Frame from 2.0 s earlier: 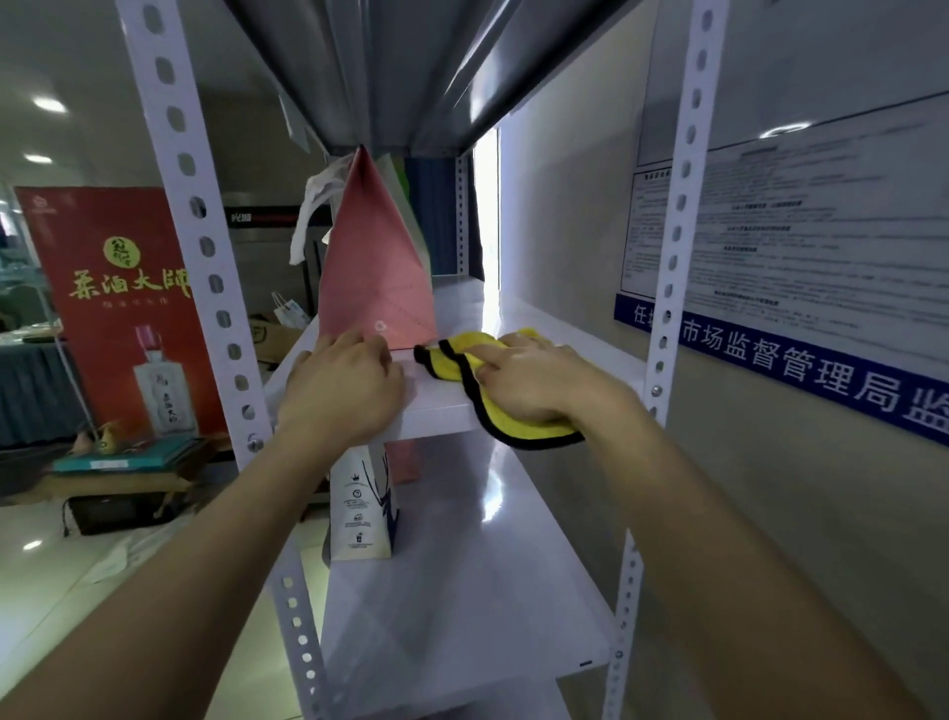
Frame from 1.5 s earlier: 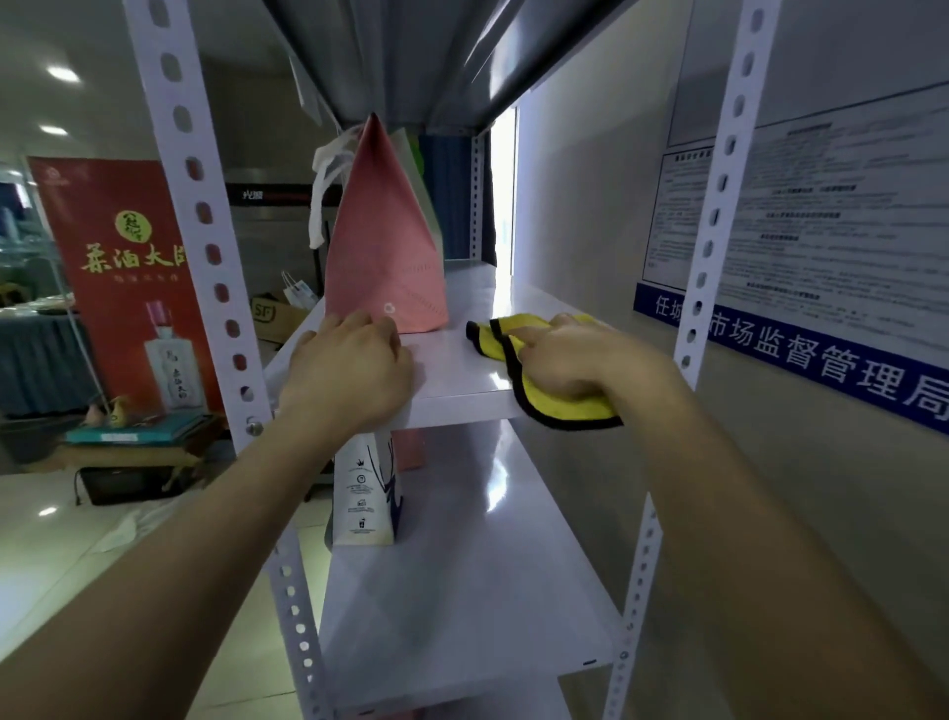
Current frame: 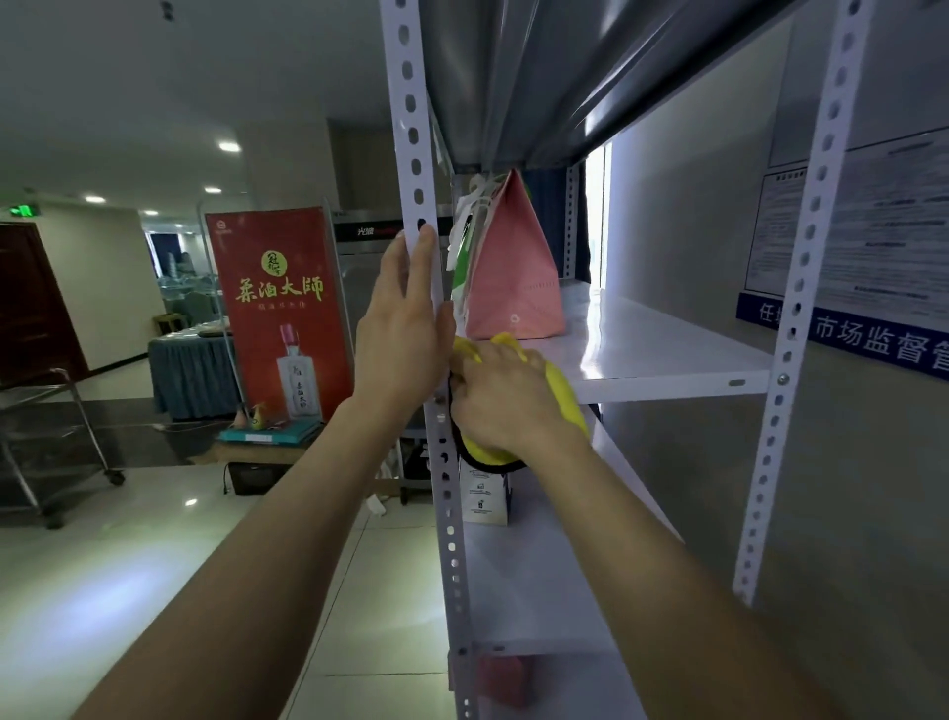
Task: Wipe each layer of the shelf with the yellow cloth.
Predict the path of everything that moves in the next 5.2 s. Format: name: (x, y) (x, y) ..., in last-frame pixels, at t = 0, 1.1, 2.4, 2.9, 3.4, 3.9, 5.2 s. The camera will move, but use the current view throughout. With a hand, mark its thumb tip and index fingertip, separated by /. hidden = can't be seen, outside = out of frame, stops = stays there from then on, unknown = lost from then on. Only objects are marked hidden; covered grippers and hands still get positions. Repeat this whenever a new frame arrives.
yellow cloth: (519, 401) (633, 557) (558, 601) (670, 628) outside outside outside
left hand: (445, 300)/(423, 226) (466, 524)/(437, 480) (457, 545)/(433, 546) (460, 570)/(448, 557) outside outside outside
right hand: (461, 386)/(456, 367) (626, 570)/(627, 531) (539, 616)/(527, 588) (653, 631)/(653, 612) outside outside outside

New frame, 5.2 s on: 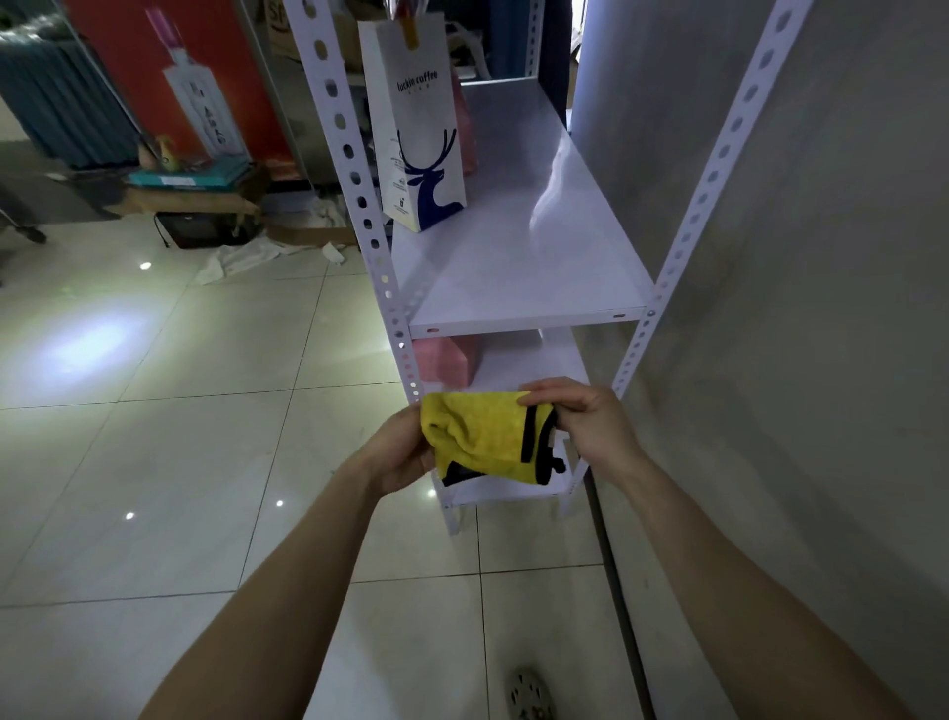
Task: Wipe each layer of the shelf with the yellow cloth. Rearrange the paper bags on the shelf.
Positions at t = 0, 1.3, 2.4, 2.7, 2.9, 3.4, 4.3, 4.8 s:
yellow cloth: (489, 436) (519, 423) stops
left hand: (443, 412)/(463, 409) (460, 466)/(458, 452) (382, 482)/(383, 468) (253, 448)/(240, 469) (176, 422)/(181, 425) (180, 282)/(191, 277) (314, 118)/(332, 120) (332, 108)/(347, 108)
right hand: (554, 411)/(526, 400) (522, 433)/(536, 433) (446, 502)/(447, 477) (323, 467)/(336, 437) (273, 437)/(295, 409) (261, 294)/(285, 276) (315, 154)/(340, 146) (336, 141)/(363, 134)

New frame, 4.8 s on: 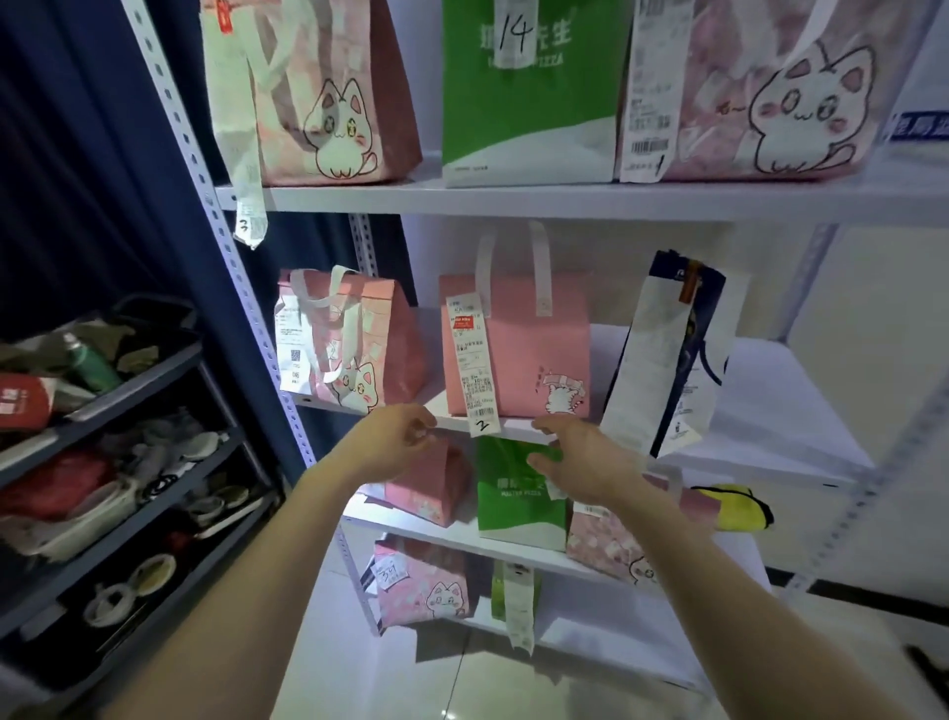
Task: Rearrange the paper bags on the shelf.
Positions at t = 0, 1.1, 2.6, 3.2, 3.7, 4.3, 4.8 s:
green pizza bag marked 14: (531, 77) (531, 77) (511, 53) (457, 85) (842, 408) (769, 356) (767, 373)
plain pink bag marked 2: (517, 346) (502, 351) stops
left hand: (432, 437)/(434, 424) (442, 377)/(436, 347) (425, 141)/(426, 141) (393, 237)/(383, 218) (727, 512)/(713, 471) (694, 419)/(688, 415) (697, 437)/(682, 418)
right hand: (529, 453)/(535, 419) (565, 403)/(568, 389) (550, 140)/(582, 130) (547, 222)/(558, 189) (944, 553)/(943, 515) (854, 455)/(836, 422) (855, 446)/(880, 425)

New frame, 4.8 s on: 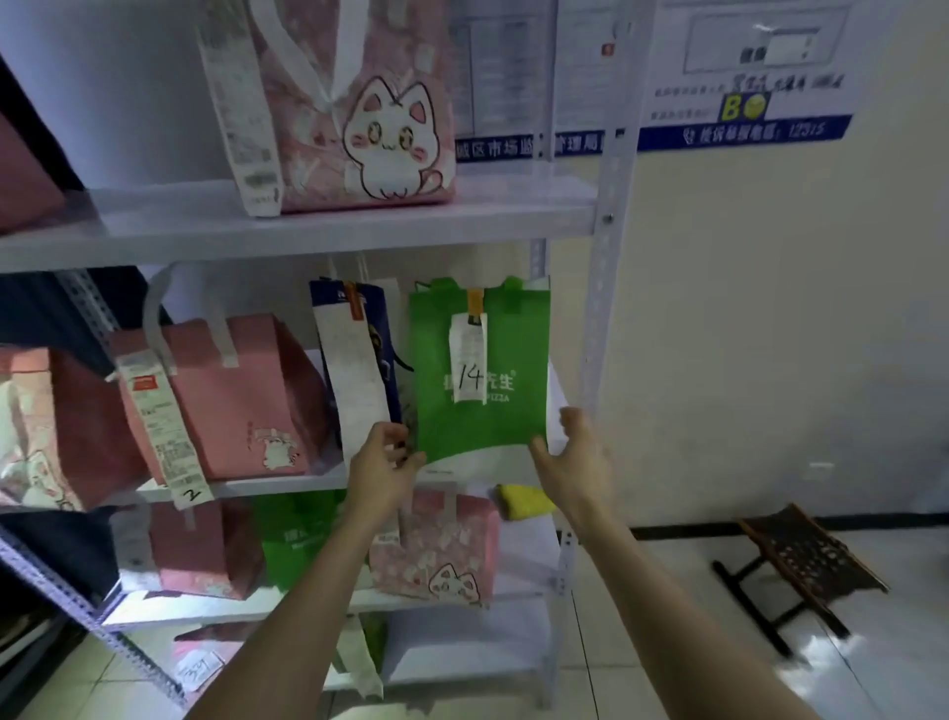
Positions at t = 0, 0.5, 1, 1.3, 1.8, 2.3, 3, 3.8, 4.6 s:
pink cat bag marked 1: (338, 101) (338, 101) (170, 95) (58, 104) (48, 101) stops
pink cat bag marked 3: (22, 171) (22, 171) (22, 171) (22, 171) (22, 171) outside outside (500, 60) (509, 125)
left hand: (424, 453)/(410, 438) (284, 179)/(204, 131) (159, 234)/(105, 157) (54, 231)/(3, 169) outside outside outside (362, 142)/(346, 111) outside
right hand: (537, 435)/(560, 411) (391, 145)/(467, 102) (227, 224)/(300, 159) (132, 228)/(196, 169) outside outside outside (553, 131)/(566, 94) (165, 173)/(223, 132)

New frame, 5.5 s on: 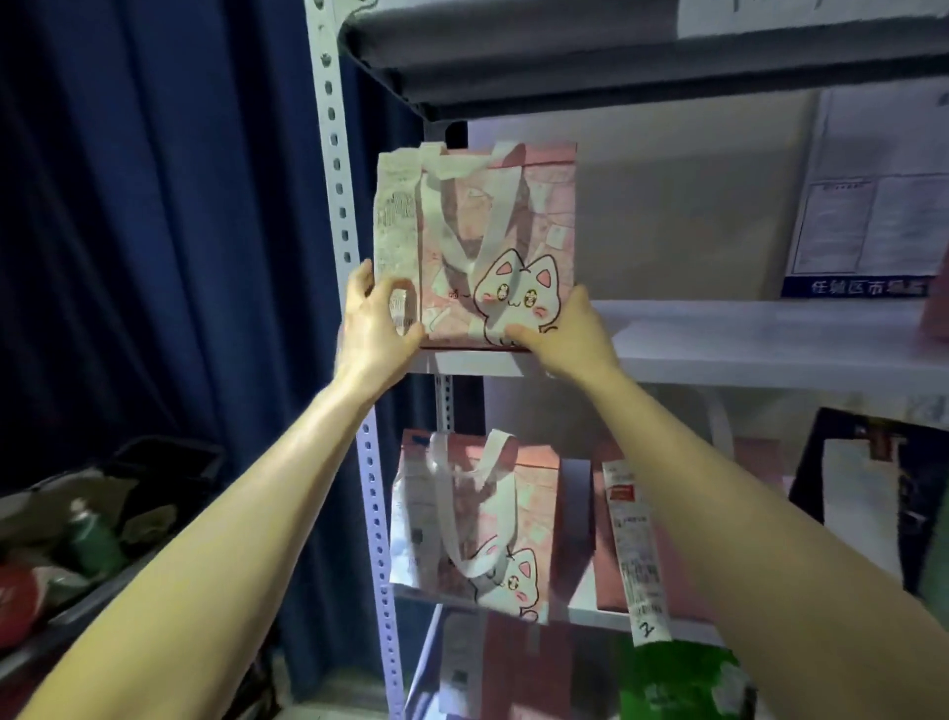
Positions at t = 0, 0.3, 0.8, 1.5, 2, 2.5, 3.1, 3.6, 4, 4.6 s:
pink cat bag marked 1: (480, 248) (480, 294) stops
plain pink bag marked 2: (667, 535) (667, 535) (680, 530) (838, 296) (732, 247) (729, 310) stops
white and blue coffee bag: (879, 503) (879, 503) (879, 503) (879, 503) (879, 503) (879, 503) (802, 519) (542, 606) (375, 606) (504, 551)
pink cat bag marked 046: (477, 523) (477, 523) (477, 523) (477, 523) (477, 523) (477, 523) (477, 523) (477, 523) (486, 513) (701, 526)
left hand: (419, 326)/(414, 292) (494, 430)/(502, 417) (613, 584)/(604, 580) (679, 416)/(679, 392) (649, 317)/(625, 323) (699, 476)/(696, 458) (755, 551)/(752, 545) (485, 648)/(492, 651) (317, 653)/(316, 665) (454, 573)/(456, 582)
right hand: (509, 328)/(556, 298) (672, 433)/(699, 415) (737, 583)/(774, 570) outside (807, 326)/(841, 313) (914, 525)/(926, 506) (843, 605)/(847, 579) (631, 545)/(626, 559) (535, 548)/(543, 541) (797, 573)/(792, 572)

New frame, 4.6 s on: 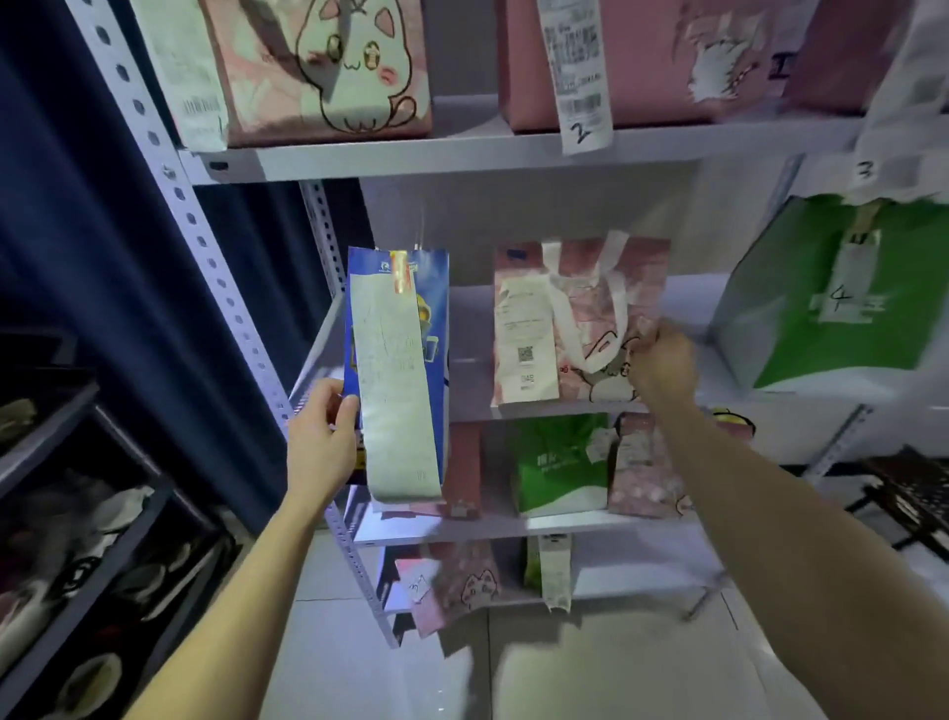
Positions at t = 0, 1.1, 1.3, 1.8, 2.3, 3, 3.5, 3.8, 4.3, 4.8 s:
green pizza bag marked 14: (845, 301) (845, 301) (845, 301) (845, 301) (845, 301) (845, 301) (828, 303) (854, 322) (875, 471) (745, 527)
white and blue coffee bag: (397, 371) (345, 331) (336, 324) (352, 340) stops
pink cat bag marked 046: (578, 322) (629, 315) stops
left hand: (349, 398)/(353, 405) (321, 397)/(319, 381) (311, 400)/(315, 372) (352, 411)/(353, 399) (580, 439)/(580, 429) (698, 409)/(700, 400) (781, 336)/(749, 331) (781, 357)/(774, 363) (747, 500)/(759, 516) (626, 560)/(633, 575)
right hand: (652, 347)/(648, 347) (382, 403)/(396, 392) (371, 397)/(385, 385) (468, 423)/(470, 423) (654, 445)/(650, 443) (786, 431)/(778, 435) (889, 424)/(888, 430) (902, 456)/(901, 465) (841, 562)/(837, 564) (740, 458)/(736, 445)

